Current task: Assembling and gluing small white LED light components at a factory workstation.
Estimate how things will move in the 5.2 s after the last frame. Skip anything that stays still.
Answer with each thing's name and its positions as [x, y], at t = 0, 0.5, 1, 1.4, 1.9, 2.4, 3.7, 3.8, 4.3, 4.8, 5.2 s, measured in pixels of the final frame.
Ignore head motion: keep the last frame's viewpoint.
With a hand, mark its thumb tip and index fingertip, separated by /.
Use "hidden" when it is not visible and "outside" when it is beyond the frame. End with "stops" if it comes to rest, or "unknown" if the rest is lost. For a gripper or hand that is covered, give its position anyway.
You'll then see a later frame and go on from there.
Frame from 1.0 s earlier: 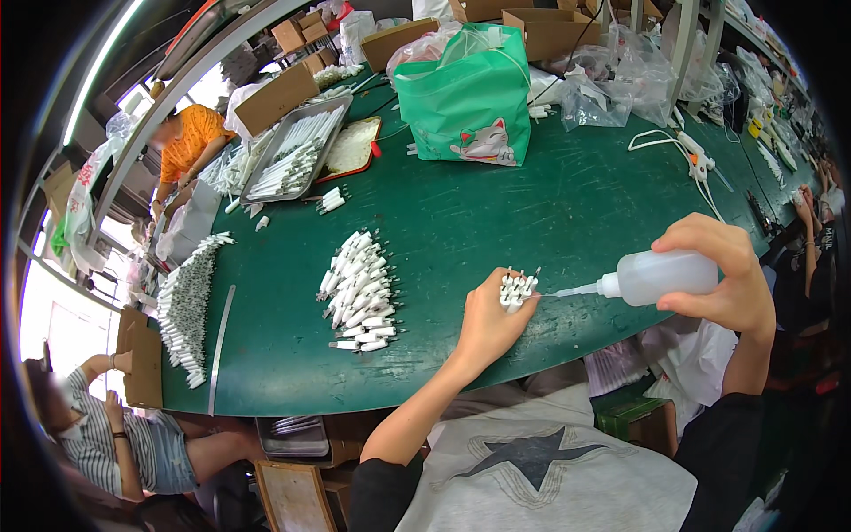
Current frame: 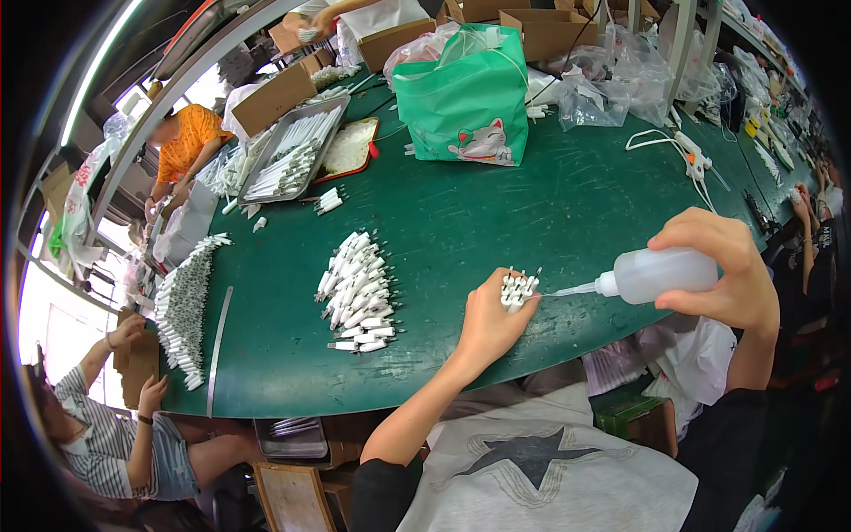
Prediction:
translucent plastic glue bottle: [660, 274] [661, 275] [671, 275] [668, 273] [676, 267] [682, 265] [662, 265] [662, 265] [665, 268] [664, 269] [657, 270]
bundle of white LED components: [519, 290] [519, 291] [516, 293] [517, 295] [517, 296] [513, 295] [528, 305] stops
left hand: [534, 295]/[520, 286] [535, 297]/[521, 288] [536, 297]/[521, 290] [537, 298]/[522, 292] [539, 302]/[526, 295] [534, 300]/[519, 291] [542, 312]/[530, 299] [543, 312]/[530, 298] unknown
right hand: [665, 299]/[663, 246] [664, 303]/[663, 249] [675, 301]/[675, 247] [672, 300]/[673, 246] [678, 290]/[681, 238] [683, 291]/[686, 237] [666, 288]/[665, 237] [666, 289]/[665, 238] [668, 293]/[667, 238] [665, 293]/[666, 240] [661, 294]/[659, 242]

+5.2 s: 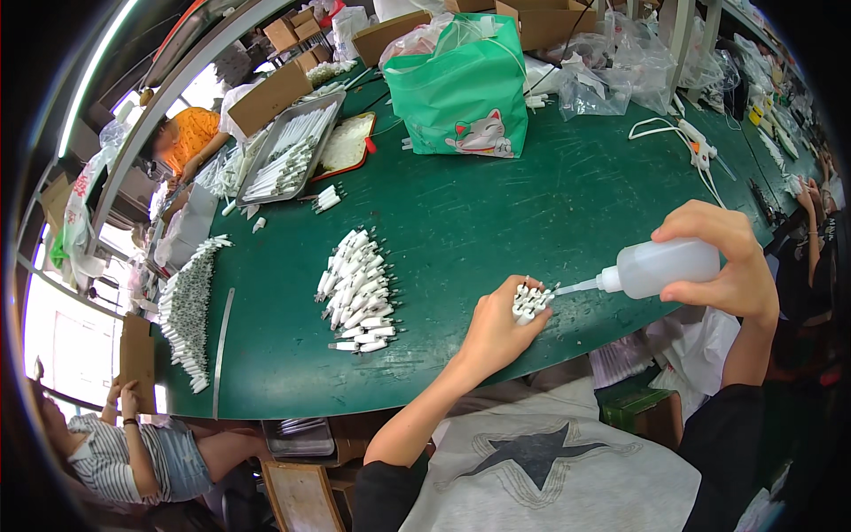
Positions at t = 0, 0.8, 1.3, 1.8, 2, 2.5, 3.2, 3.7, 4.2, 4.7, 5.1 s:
translucent plastic glue bottle: [662, 267] [659, 271] [676, 266] [671, 265] [676, 249] [626, 180] [566, 153] [570, 127] [568, 116] stops
bundle of white LED components: [531, 302] [527, 301] [523, 300] [524, 300] [513, 296] [494, 291] [503, 301] [508, 309] [508, 309] [510, 305] [414, 317]
left hand: [546, 310]/[535, 290] [541, 308]/[528, 289] [539, 307]/[525, 287] [541, 307]/[527, 287] [533, 301]/[521, 283] [512, 297]/[503, 280] [518, 305]/[509, 286] [523, 314]/[515, 293] [523, 315]/[514, 295] [524, 310]/[515, 289] [419, 319]/[406, 299]
right hand: [666, 292]/[664, 238] [665, 299]/[663, 242] [678, 291]/[679, 234] [675, 291]/[674, 234] [680, 277]/[682, 218] [630, 194]/[619, 166] [564, 165]/[564, 146] [566, 139]/[573, 123] [564, 126]/[570, 112] [588, 149]/[595, 124] [619, 189]/[613, 175]

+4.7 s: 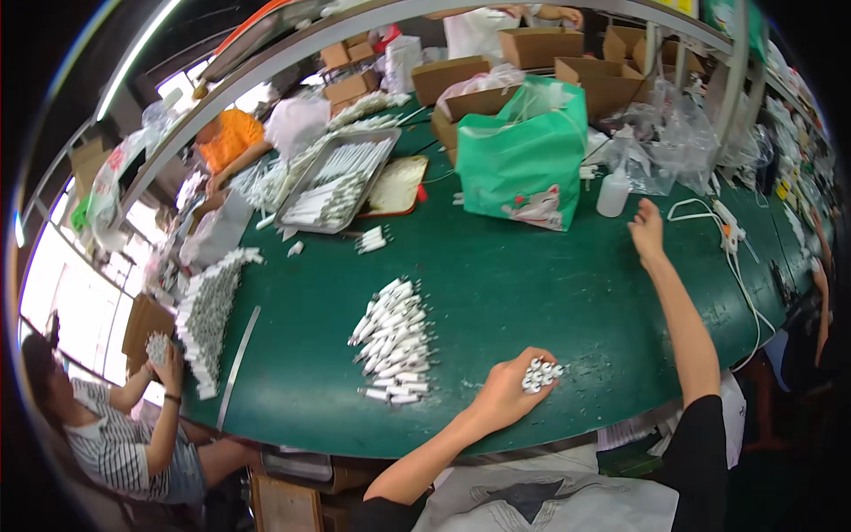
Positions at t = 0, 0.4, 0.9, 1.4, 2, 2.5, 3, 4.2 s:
bundle of white LED components: [540, 375] [450, 377] [348, 329] hidden hidden hidden hidden hidden
left hand: [553, 381]/[547, 361] [455, 380]/[446, 360] [358, 329]/[347, 317] [332, 317]/[322, 302] [313, 323]/[305, 307] [319, 356]/[304, 333] [312, 359]/[312, 346] [325, 365]/[326, 360]
right hand: [626, 224]/[636, 199] [652, 270]/[648, 255] [726, 380]/[723, 375] [726, 454]/[725, 449] [714, 415]/[713, 410] [715, 365]/[720, 352] [656, 346]/[663, 332] [657, 354]/[654, 348]

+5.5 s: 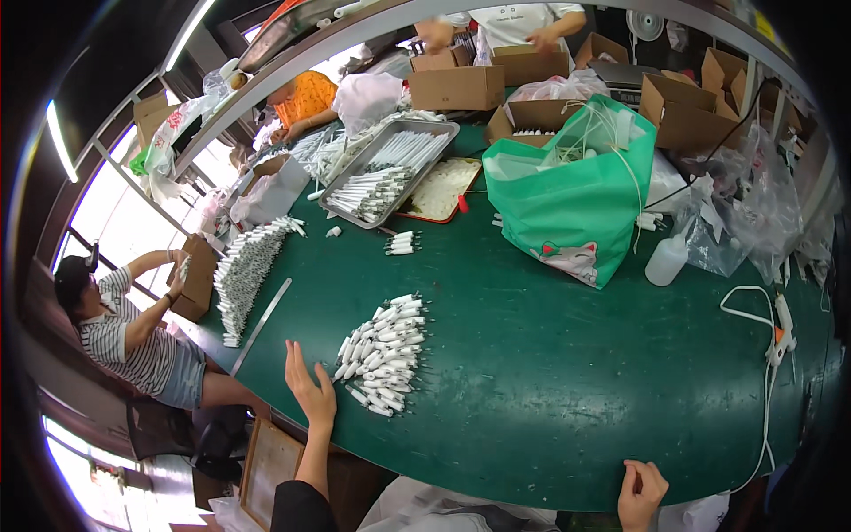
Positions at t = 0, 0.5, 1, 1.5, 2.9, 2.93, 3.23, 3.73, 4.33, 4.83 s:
left hand: [315, 366]/[294, 343] [330, 370]/[309, 346] [382, 416]/[347, 397] [416, 442]/[374, 427] [576, 323]/[573, 309] [574, 321]/[571, 307] [554, 300]/[544, 279] [548, 301]/[534, 273] [522, 435]/[512, 389] [501, 442]/[497, 398]
right hand: [632, 466]/[629, 464] [631, 463]/[628, 466] [619, 438]/[622, 422] [610, 443]/[624, 400] [638, 460]/[652, 417] [638, 460]/[652, 417] [637, 459]/[650, 416] [625, 450]/[636, 411] [641, 447]/[658, 403] [635, 448]/[649, 410]

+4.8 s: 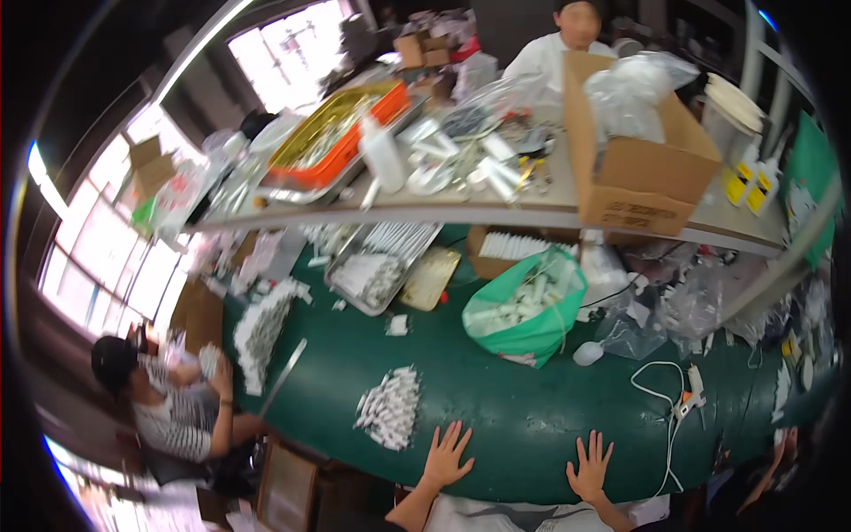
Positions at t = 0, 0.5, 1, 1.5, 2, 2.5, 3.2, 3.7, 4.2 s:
single white LED component: hidden hidden hidden hidden hidden hidden [376, 406] [383, 393] [376, 386]
left hand: [473, 460]/[469, 431] [464, 462]/[460, 434] [463, 464]/[462, 436] [471, 459]/[469, 431] [492, 463]/[487, 433] [531, 447]/[519, 425] [340, 411]/[335, 390] [377, 405]/[369, 400] [364, 395]/[359, 390]
right hand: [568, 466]/[578, 441] [566, 475]/[580, 449] [605, 479]/[619, 453] [612, 473]/[623, 448] [571, 463]/[583, 432] [535, 436]/[518, 424] [568, 433]/[561, 423] [555, 456]/[548, 451] [552, 462]/[544, 458]

